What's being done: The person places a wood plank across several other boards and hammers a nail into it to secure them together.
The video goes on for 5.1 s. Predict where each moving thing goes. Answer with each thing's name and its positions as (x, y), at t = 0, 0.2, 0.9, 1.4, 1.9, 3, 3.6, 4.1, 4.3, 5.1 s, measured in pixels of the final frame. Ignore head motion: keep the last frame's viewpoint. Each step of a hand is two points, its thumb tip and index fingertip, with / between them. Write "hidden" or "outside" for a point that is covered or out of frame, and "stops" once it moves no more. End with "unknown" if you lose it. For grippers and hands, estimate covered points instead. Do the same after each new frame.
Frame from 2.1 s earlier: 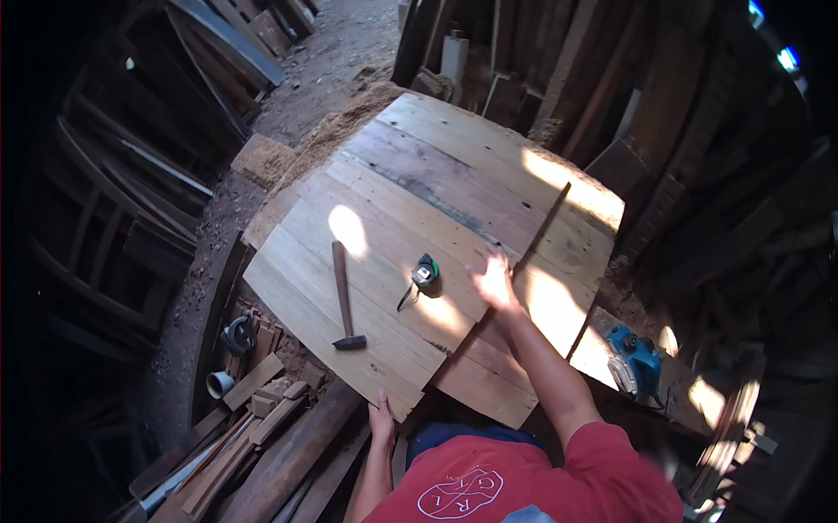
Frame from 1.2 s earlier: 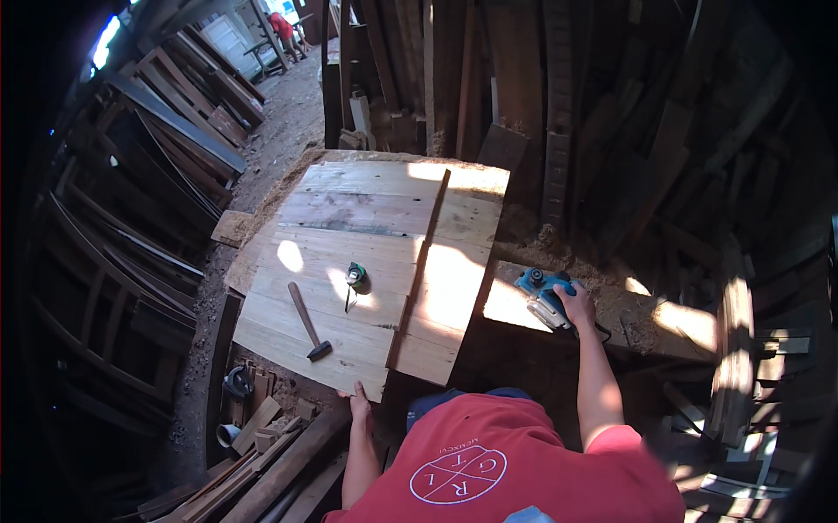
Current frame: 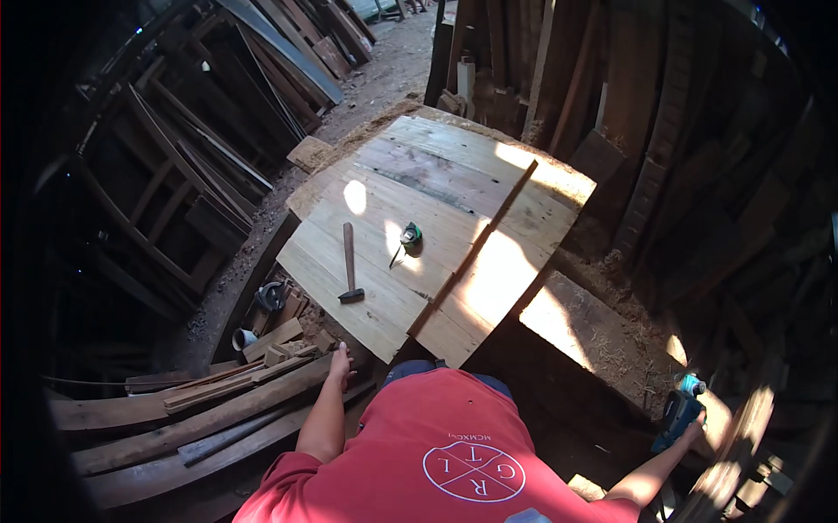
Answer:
wide pale wooden panel: (504, 261) (504, 261) (502, 267) (500, 266) (497, 264) (492, 286) (493, 293) (508, 285) (507, 281) (498, 278)
left hand: (343, 341)/(347, 347) (348, 333)/(349, 340) (374, 331)/(361, 326) (347, 315)/(359, 315) (350, 286)/(351, 287) (355, 277)/(355, 287) (349, 282)/(346, 290) (344, 297)/(348, 305) (344, 300)/(335, 303) (337, 298)/(332, 295)
right hand: (697, 400)/(697, 416) (704, 396)/(705, 414) (515, 338)/(533, 326) (478, 330)/(505, 319) (486, 353)/(511, 361) (483, 361)/(494, 379) (480, 365)/(494, 383) (486, 382)/(502, 396) (487, 380)/(505, 393) (431, 286)/(460, 277)

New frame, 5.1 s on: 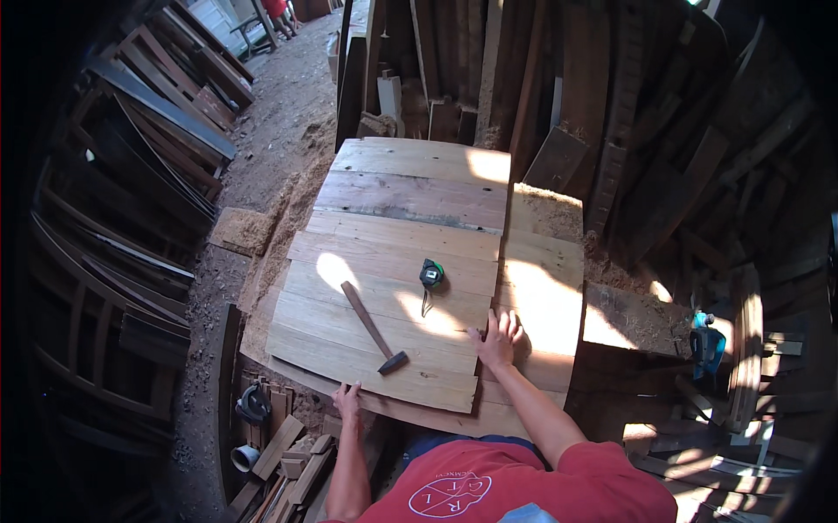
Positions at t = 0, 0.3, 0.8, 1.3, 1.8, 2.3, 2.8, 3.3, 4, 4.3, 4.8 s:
left hand: (359, 383)/(347, 381) (357, 383)/(344, 380) (360, 375)/(345, 373) (370, 380)/(350, 379) (373, 379)/(351, 377) (377, 382)/(352, 378) (359, 378)/(335, 372) (298, 330)/(276, 326) (312, 318)/(288, 308) (292, 326)/(275, 315) (288, 331)/(270, 317)
right hand: (470, 331)/(494, 311) (463, 333)/(493, 312) (465, 330)/(495, 312) (465, 331)/(495, 310) (464, 331)/(493, 308) (462, 333)/(488, 307) (464, 333)/(490, 308) (490, 329)/(503, 316) (474, 325)/(503, 313) (467, 321)/(496, 314) (468, 315)/(489, 313)

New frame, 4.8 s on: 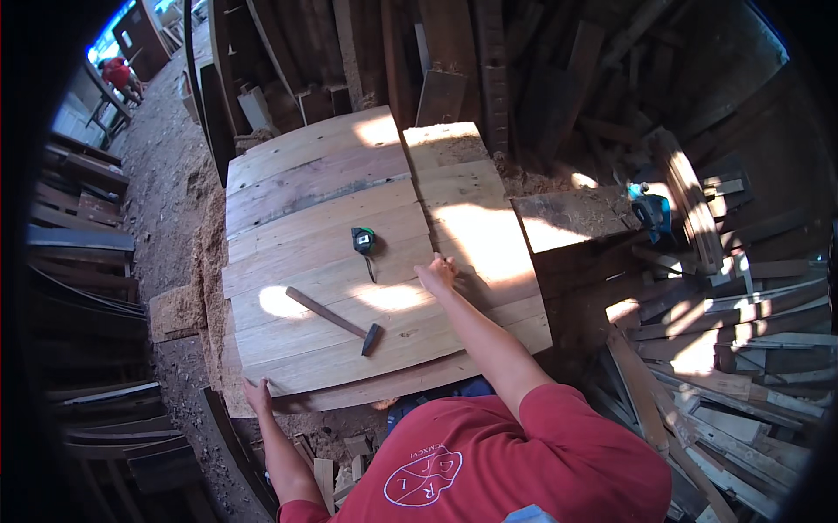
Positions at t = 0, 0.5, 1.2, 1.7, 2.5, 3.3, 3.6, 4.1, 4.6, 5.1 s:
plank panel with uneven ends and a dark streak: (330, 248) (325, 251) (291, 280) (292, 284) (305, 311) stops
left hand: (267, 375)/(244, 372) (283, 381)/(258, 382) (351, 422)/(345, 428) (357, 412)/(355, 413) (372, 410)/(368, 413) (375, 406)/(368, 409) (374, 402)/(366, 405) (372, 407)/(364, 410) (366, 398)/(360, 403) (294, 396)/(293, 404)
right hand: (423, 268)/(441, 257) (427, 275)/(446, 254) (430, 276)/(451, 253) (431, 277)/(449, 254) (432, 274)/(449, 251) (430, 274)/(449, 250) (429, 276)/(447, 251) (431, 274)/(448, 248) (429, 272)/(446, 245) (421, 264)/(428, 241)

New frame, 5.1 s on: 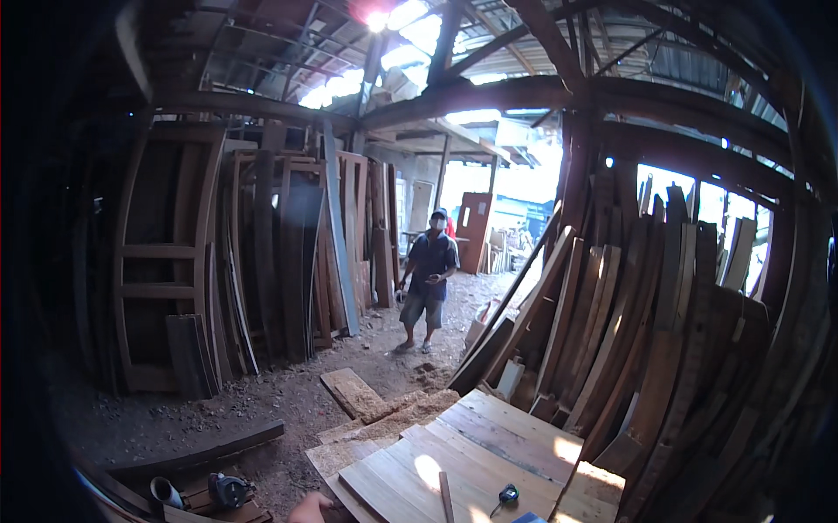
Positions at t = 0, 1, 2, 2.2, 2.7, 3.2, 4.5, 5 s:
left hand: (331, 503)/(320, 504) (246, 429)/(233, 426) unknown
right hand: (526, 522)/(538, 518) (484, 460)/(508, 457) (396, 317)/(389, 327) (382, 297)/(368, 305) (361, 286)/(348, 295) (408, 305)/(390, 316) outside outside

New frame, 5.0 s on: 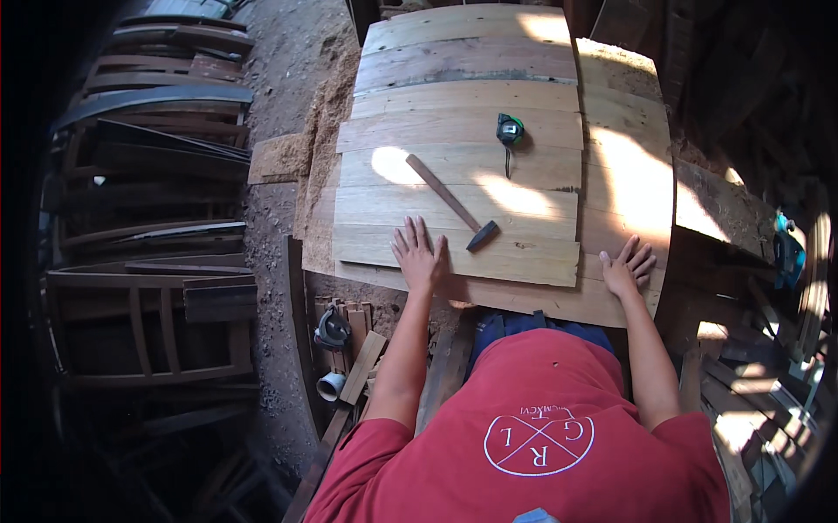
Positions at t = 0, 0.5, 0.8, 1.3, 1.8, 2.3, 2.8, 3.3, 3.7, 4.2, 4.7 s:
plank panel with uneven ends and a dark streak: (461, 137) (461, 137) (461, 137) (461, 137) (461, 137) (461, 137) (461, 137) (455, 138) (452, 143) (457, 177) (454, 204)
left hand: (442, 238)/(416, 217) (439, 242)/(413, 223) (484, 253)/(471, 226) (500, 267)/(509, 239) (507, 270)/(511, 237) (540, 278)/(540, 247) (537, 283)/(532, 250) (578, 247)/(573, 224) (573, 254)/(571, 234) (520, 326)/(518, 318) (441, 378)/(443, 371)

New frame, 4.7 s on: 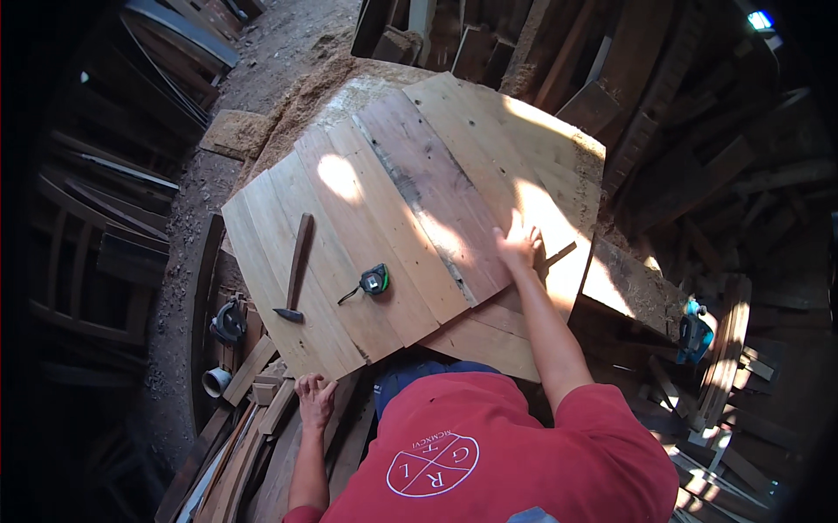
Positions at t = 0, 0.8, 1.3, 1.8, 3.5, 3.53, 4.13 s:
plank panel with uneven ends and a dark streak: (386, 229) (427, 223) (423, 223) (506, 227) outside stops
left hand: (332, 392)/(334, 385) (268, 314)/(257, 333) (253, 318)/(244, 334) (292, 255)/(276, 268) (451, 251)/(451, 205) (457, 256)/(459, 211) (489, 310)/(514, 279)
right hand: (496, 232)/(517, 212) (544, 232)/(566, 224) (545, 294)/(567, 297) (580, 334)/(595, 344) (403, 446)/(404, 455) (401, 455)/(401, 464) outside

